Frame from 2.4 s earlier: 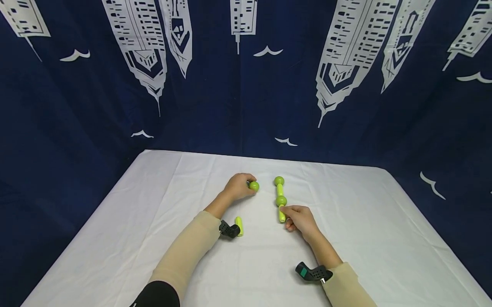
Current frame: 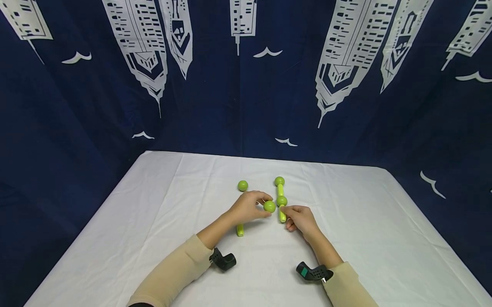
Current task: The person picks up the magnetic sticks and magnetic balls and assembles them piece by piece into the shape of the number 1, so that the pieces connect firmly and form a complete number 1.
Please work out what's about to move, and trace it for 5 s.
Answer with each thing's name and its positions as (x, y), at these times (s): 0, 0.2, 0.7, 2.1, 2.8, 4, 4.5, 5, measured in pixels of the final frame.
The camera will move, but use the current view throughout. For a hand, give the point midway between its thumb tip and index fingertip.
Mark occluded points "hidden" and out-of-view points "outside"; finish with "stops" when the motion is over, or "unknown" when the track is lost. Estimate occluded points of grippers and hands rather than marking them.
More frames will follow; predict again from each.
green magnetic ball: (270, 206) (272, 210) (277, 221) (285, 226) (285, 226) (282, 221) stops
left hand: (277, 207) (280, 212) (284, 222) (291, 225) (292, 223) (287, 219) stops

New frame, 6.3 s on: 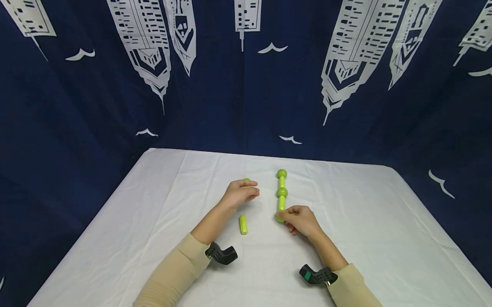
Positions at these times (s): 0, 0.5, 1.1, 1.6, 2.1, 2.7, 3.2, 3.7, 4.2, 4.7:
lime green magnetic stick: (243, 224) (243, 224) (243, 224) (244, 225) (245, 224) (250, 223) (270, 229) (280, 231) (282, 230) (282, 228)
left hand: (264, 188) (253, 192) (250, 217) (253, 221) (251, 222) (258, 221) (277, 227) (286, 228) stops

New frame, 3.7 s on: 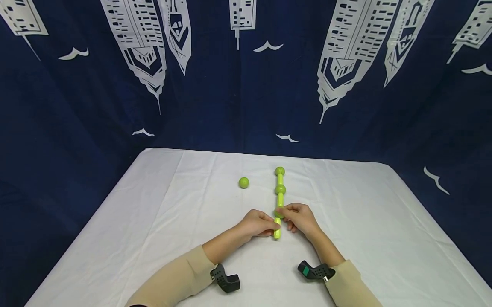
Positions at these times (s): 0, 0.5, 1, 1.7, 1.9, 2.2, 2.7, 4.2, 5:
lime green magnetic stick: (277, 229) (280, 228) (280, 227) (280, 226) (280, 226) (279, 225) (279, 225) (282, 223) (284, 218)
left hand: (283, 226) (285, 226) (286, 225) (286, 223) (285, 222) (285, 222) (285, 222) (284, 220) (248, 182)
right hand: (284, 211) (284, 210) (284, 209) (284, 210) (284, 209) (284, 209) (287, 214) (285, 222) (288, 219)

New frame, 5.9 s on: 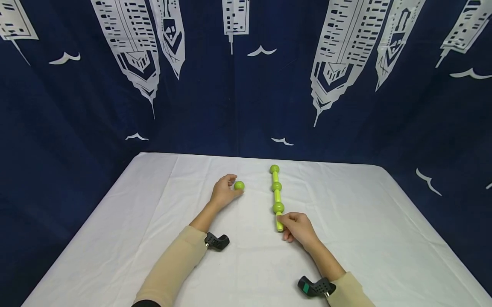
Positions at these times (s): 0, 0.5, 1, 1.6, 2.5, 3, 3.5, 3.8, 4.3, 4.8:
green magnetic ball: (239, 186) (238, 186) (238, 186) (242, 188) (253, 209) (259, 221) (265, 232) (270, 236) (277, 240) (281, 239)
left hand: (245, 183) (245, 185) (245, 186) (249, 189) (260, 211) (266, 224) (273, 234) (276, 239) (284, 243) (287, 243)

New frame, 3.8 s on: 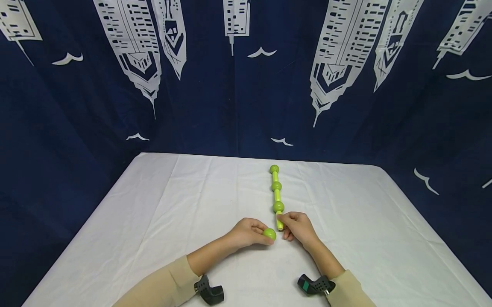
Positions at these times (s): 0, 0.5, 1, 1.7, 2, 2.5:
green magnetic ball: (270, 235) (277, 238) (281, 238) (281, 234) (281, 234) hidden
left hand: (276, 238) (284, 242) (287, 242) (288, 238) (288, 237) unknown

